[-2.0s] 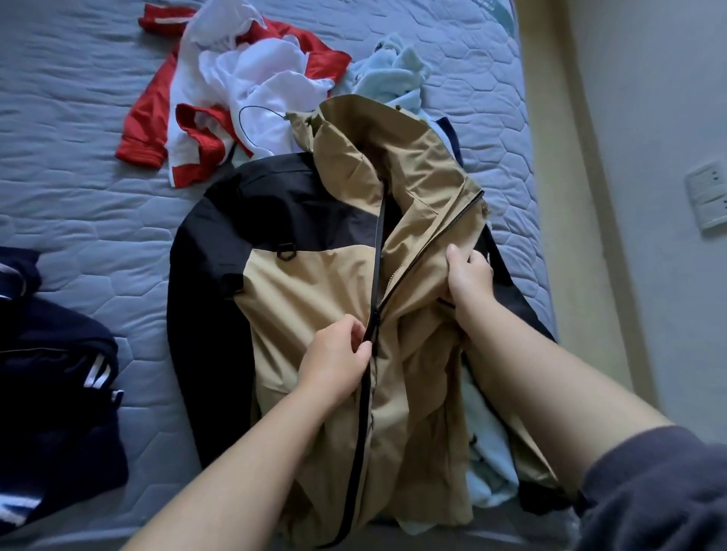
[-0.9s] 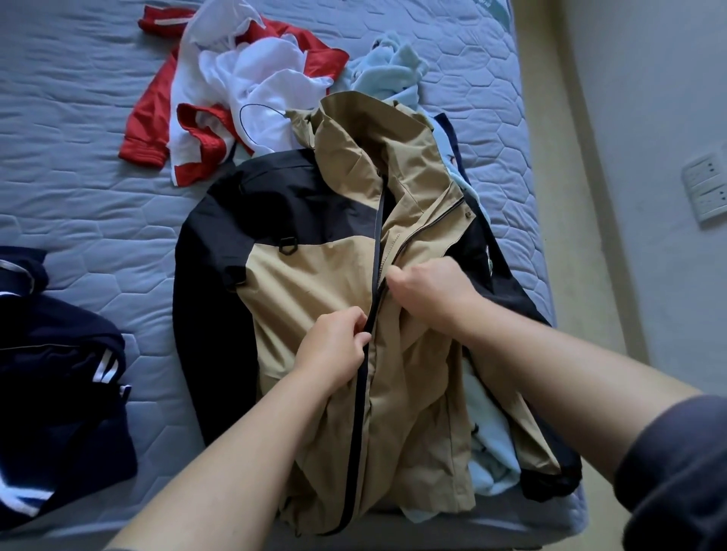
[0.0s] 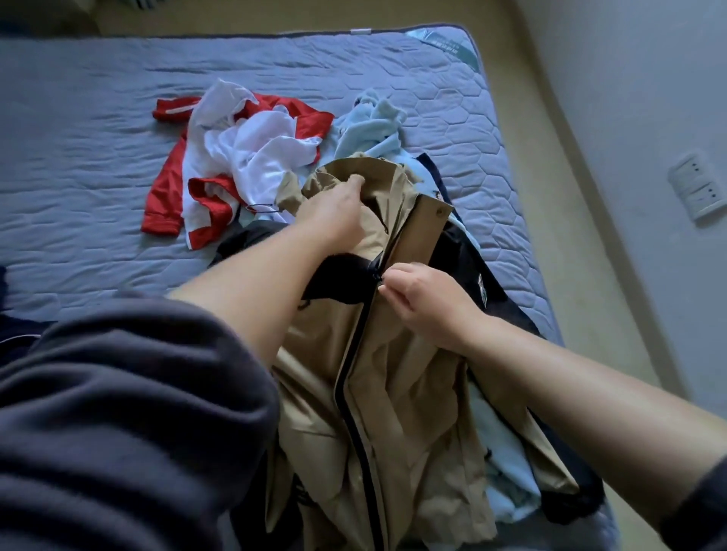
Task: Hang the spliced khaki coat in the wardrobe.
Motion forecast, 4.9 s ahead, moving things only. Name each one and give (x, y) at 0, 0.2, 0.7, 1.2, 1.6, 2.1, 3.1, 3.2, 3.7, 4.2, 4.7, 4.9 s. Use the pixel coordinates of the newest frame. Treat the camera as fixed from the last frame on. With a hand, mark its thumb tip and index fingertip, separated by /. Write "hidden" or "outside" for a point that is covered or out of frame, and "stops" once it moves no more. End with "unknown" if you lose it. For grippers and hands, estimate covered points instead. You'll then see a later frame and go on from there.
khaki and black coat: (375, 341) (384, 358) (361, 415) hidden hidden hidden hidden hidden hidden hidden hidden hidden
left hand: (348, 213)/(357, 180) (359, 208)/(351, 197) (297, 269)/(273, 257) unknown
right hand: (380, 284)/(396, 297) (382, 317)/(403, 331) (442, 221)/(506, 209) (521, 132)/(567, 107) unknown

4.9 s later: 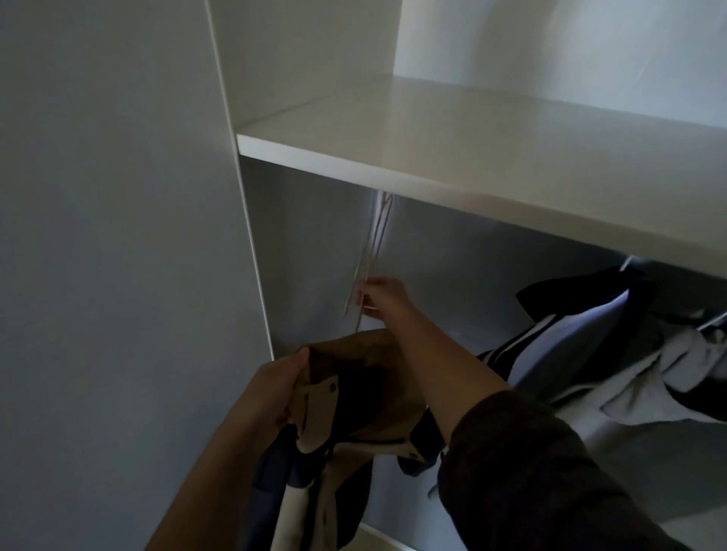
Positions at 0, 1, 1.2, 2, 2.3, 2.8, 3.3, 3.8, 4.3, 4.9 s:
khaki and black coat: (335, 437) (342, 511) outside outside outside outside outside outside outside outside
pale pink wire hanger: (373, 256) (442, 286) (473, 322) outside outside outside outside (534, 535) outside outside
left hand: (305, 348)/(315, 372) (330, 383)/(334, 419) (324, 403)/(328, 445) (405, 548)/outside outside outside (483, 501)/outside (446, 409)/(463, 456) outside/(443, 511) (459, 491)/(480, 534)
right hand: (359, 290)/(357, 290) (461, 325)/(447, 334) (488, 391)/(479, 414) unknown

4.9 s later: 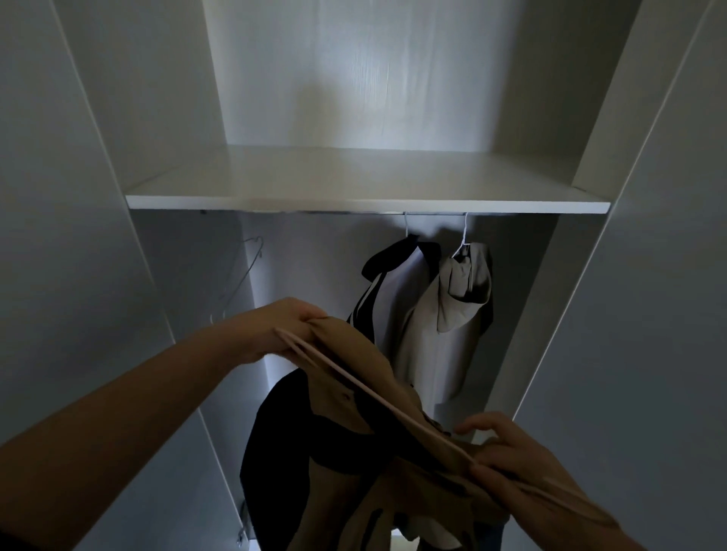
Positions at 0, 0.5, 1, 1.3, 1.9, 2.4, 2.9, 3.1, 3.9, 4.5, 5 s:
khaki and black coat: (358, 454) (353, 434) (344, 432) (350, 442) (415, 464) (463, 499) (451, 503) (446, 511) (445, 515) (403, 465) (335, 420)
pale pink wire hanger: (403, 415) (387, 340) (376, 320) (376, 319) (390, 317) (442, 329) (470, 323) (466, 322) (463, 336) (484, 341) (393, 357)
left hand: (320, 336)/(331, 344) (324, 290)/(339, 299) (319, 298)/(333, 307) (324, 307)/(334, 315) (326, 384)/(344, 400) (414, 489)/(423, 493) (429, 512)/(427, 535) (420, 527)/(419, 546) (391, 409)/(386, 387) (364, 302)/(365, 322) (315, 224)/(317, 237)
right hand: (464, 461)/(462, 487) (445, 393)/(413, 390) (412, 361)/(392, 372) (403, 359)/(392, 362) (415, 329)/(407, 335) (477, 336)/(465, 345) (494, 333)/(484, 334) (492, 339)/(480, 338) (489, 345)/(477, 350) (511, 378)/(510, 366) (441, 406)/(421, 397)

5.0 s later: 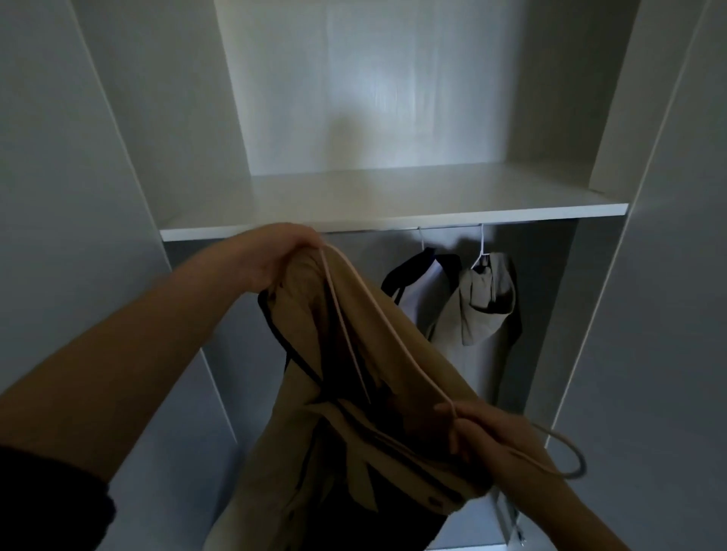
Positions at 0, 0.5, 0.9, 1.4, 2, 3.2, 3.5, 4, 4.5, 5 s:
khaki and black coat: (346, 432) (386, 433) (466, 473) (473, 470) (356, 402) (318, 373) (337, 360) (359, 326) (379, 334) (375, 337)
pale pink wire hanger: (403, 369) (424, 394) (469, 363) (464, 380) (355, 334) (304, 286) (335, 274) (349, 257) (358, 256) (361, 264)
navy and white track jacket: (423, 290) (423, 290) (423, 290) (423, 290) (423, 290) (406, 331) (420, 340) (429, 333) (430, 333) (422, 331)
left hand: (323, 245)/(324, 257) (350, 244)/(343, 259) (416, 318)/(410, 330) (390, 369)/(388, 385) (304, 370)/(297, 360) (303, 326)/(304, 343) (334, 311)/(331, 326) (352, 286)/(350, 300) (372, 321)/(367, 307) (373, 297)/(373, 300)
right hand: (454, 419)/(431, 409) (444, 422)/(428, 428) (470, 368)/(469, 388) (459, 380)/(461, 397) (345, 328)/(341, 336) (386, 321)/(387, 323) (429, 323)/(433, 332) (448, 321)/(450, 324) (441, 321)/(443, 324) (431, 323)/(430, 311)

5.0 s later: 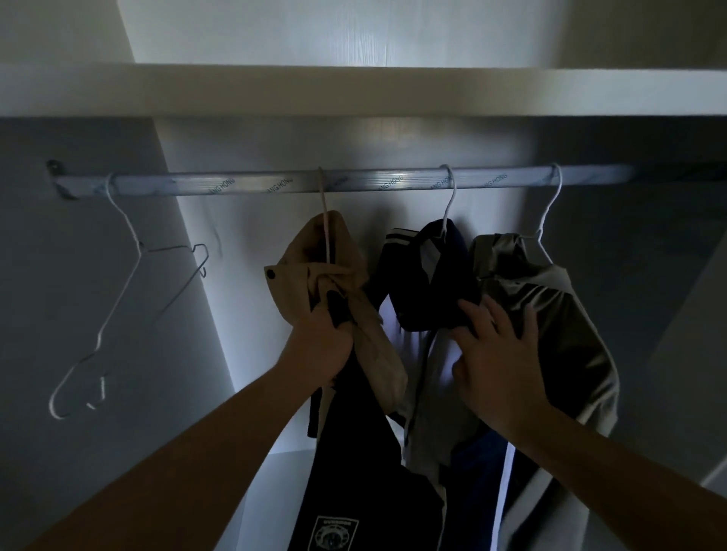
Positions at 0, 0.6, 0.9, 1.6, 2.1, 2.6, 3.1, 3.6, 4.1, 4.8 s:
khaki and black coat: (352, 392) (345, 367) (332, 381) (346, 373) (337, 378) (312, 391) (322, 389) (329, 374) (332, 358) (358, 368)
pale pink wire hanger: (327, 250) (332, 235) (332, 241) (332, 241) (332, 241) (332, 241) (332, 241) (332, 241) (332, 241) (323, 229)
navy and white track jacket: (443, 381) (454, 353) stops
left hand: (349, 311)/(350, 319) (295, 338)/(291, 314) (317, 370)/(331, 364) (332, 350)/(326, 369) (287, 375)/(285, 396) (279, 399)/(283, 419) (312, 373)/(302, 390) (309, 394)/(305, 401) (293, 261)/(289, 245) (355, 244)/(357, 247)
right hand: (458, 361)/(454, 337) (388, 319)/(374, 278) (319, 324)/(300, 293) (373, 324)/(356, 308) (324, 361)/(323, 367) (271, 380)/(286, 383) (293, 351)/(285, 358) (282, 256)/(270, 267) (357, 284)/(357, 293) (405, 351)/(403, 334)

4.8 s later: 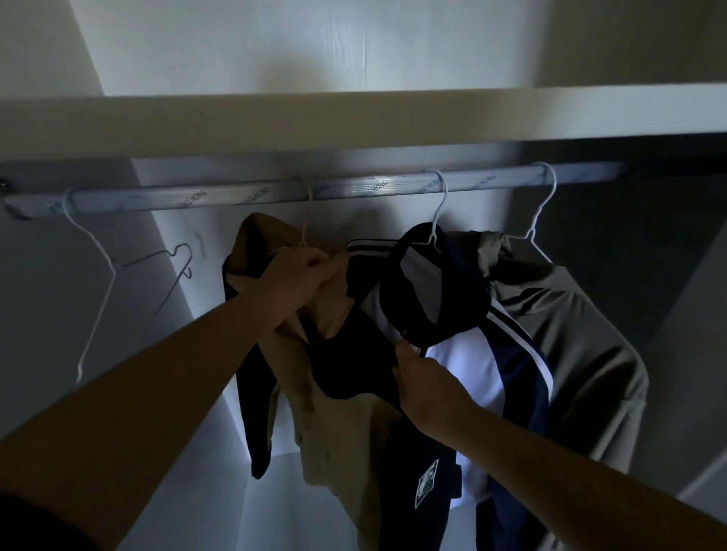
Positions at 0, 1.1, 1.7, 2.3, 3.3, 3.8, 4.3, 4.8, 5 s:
khaki and black coat: (346, 386) (337, 376) (321, 368) (328, 381) (320, 376) (350, 366) (372, 390) (368, 496) (368, 496)
pale pink wire hanger: (304, 239) (318, 249) (321, 253) (329, 253) (316, 246) (329, 245) (338, 240) hidden hidden
navy and white track jacket: (466, 369) (466, 369) (466, 369) (466, 369) (443, 377) (447, 371) (443, 392) (436, 389) (436, 389)
left hand: (339, 256)/(341, 258) (269, 249)/(238, 233) (229, 276)/(234, 258) (202, 313)/(200, 311) (305, 205)/(298, 170) (340, 200)/(326, 169) (334, 234)/(331, 205) outside unknown
right hand: (395, 365)/(392, 346) (366, 300)/(348, 302) (365, 299)/(356, 301) (376, 294)/(364, 289) (427, 263)/(455, 238) (450, 292)/(450, 297) (439, 296)/(452, 297) outside unknown

